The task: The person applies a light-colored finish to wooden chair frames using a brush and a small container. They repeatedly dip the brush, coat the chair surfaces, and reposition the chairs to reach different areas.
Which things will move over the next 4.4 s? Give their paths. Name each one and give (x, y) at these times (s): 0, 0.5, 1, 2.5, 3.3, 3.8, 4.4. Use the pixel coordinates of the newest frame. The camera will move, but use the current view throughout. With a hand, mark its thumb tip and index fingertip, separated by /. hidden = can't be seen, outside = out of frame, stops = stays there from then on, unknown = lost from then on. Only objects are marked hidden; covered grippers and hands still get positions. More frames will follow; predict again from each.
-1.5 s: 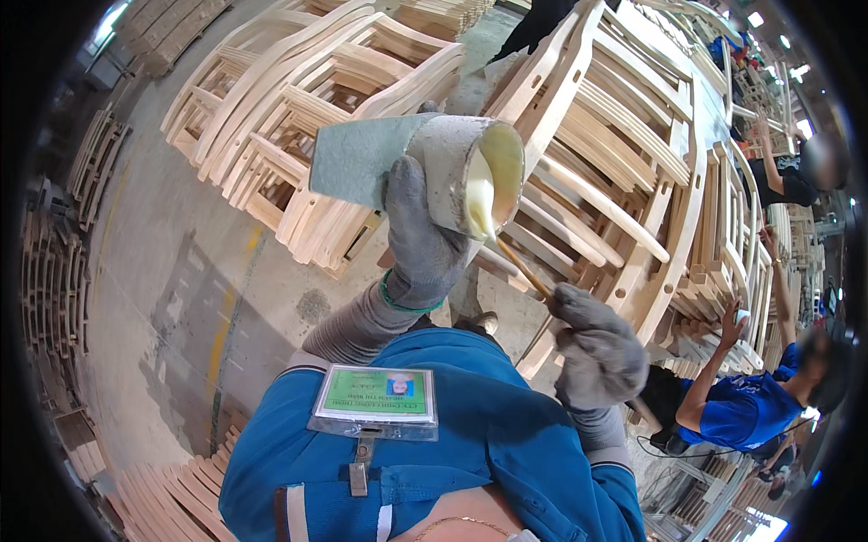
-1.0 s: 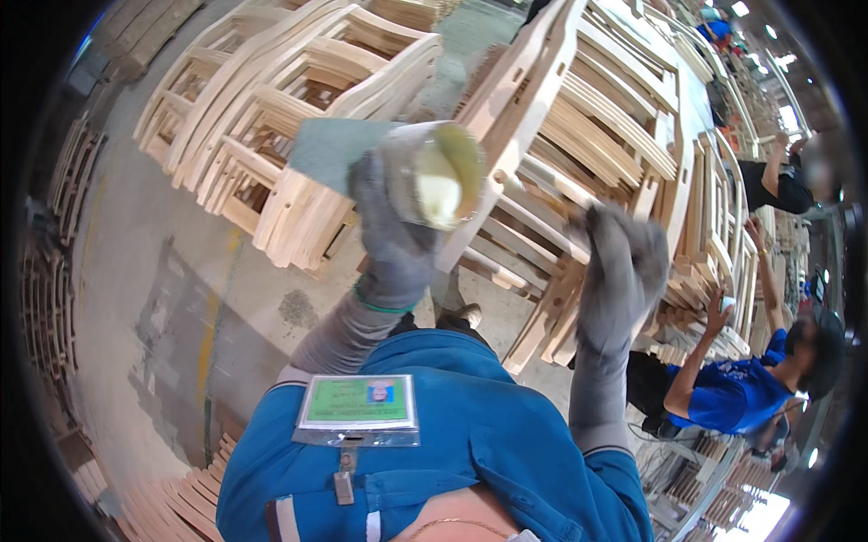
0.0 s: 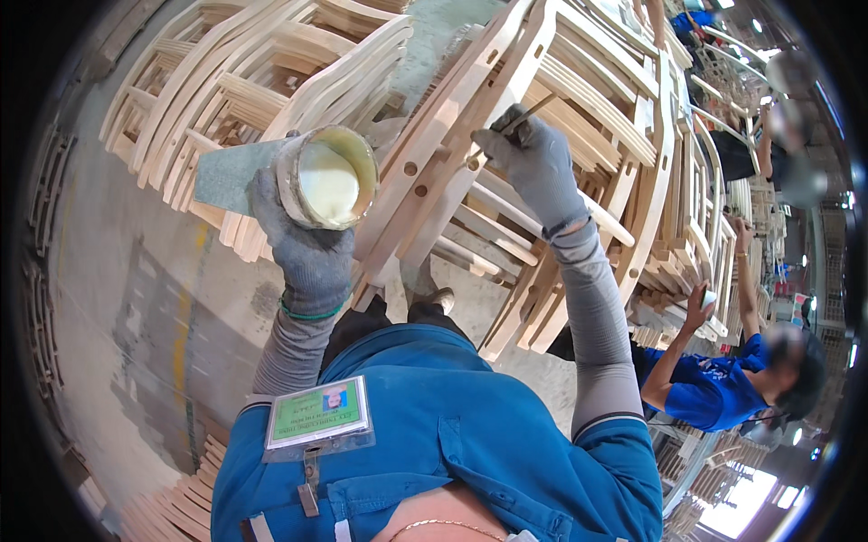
small cup of cream finish with flat metal scraper: (312, 179) (407, 180) (453, 196) (396, 160) (483, 186) (470, 152) (381, 135)
thin wooden-handled brush: (513, 125) (570, 246) (570, 319) (668, 282) (607, 272) (571, 249) (609, 54)
left hand: (315, 199)/(270, 166) (386, 202)/(343, 144) (399, 190)/(441, 134) (369, 160)/(359, 128) (425, 146)/(494, 129) (476, 189)/(424, 110) (401, 168)/(344, 125)
right hand: (488, 139)/(492, 130) (567, 255)/(581, 238) (560, 340)/(588, 320) (672, 270)/(667, 277) (623, 283)/(642, 269) (589, 263)/(599, 251) (617, 40)/(613, 48)

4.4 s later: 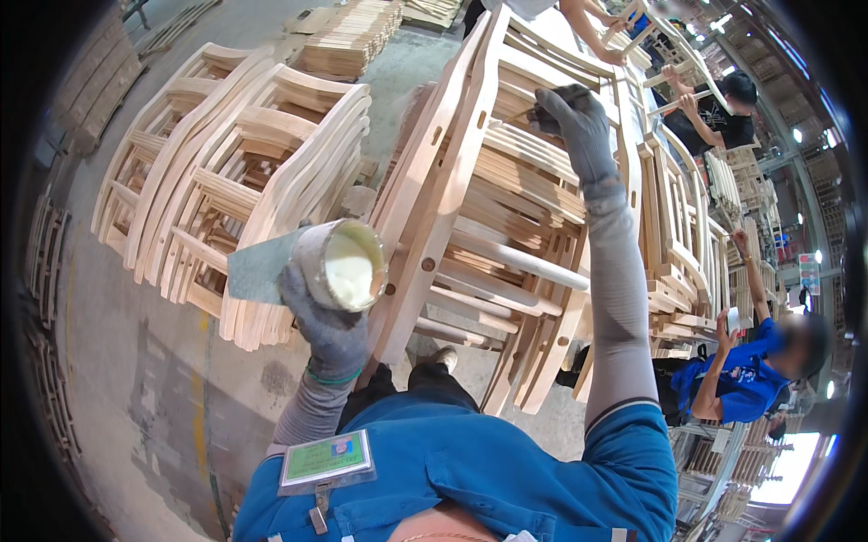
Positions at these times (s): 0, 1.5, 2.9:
small cup of cream finish with flat metal scraper: (328, 266) (299, 263) (352, 295)
thin wooden-handled brush: (540, 108) (509, 140) hidden
left hand: (355, 292)/(292, 265) (321, 285)/(267, 251) (404, 315)/(313, 291)
right hand: (544, 92)/(543, 100) (493, 132)/(492, 129) (616, 309)/(615, 292)

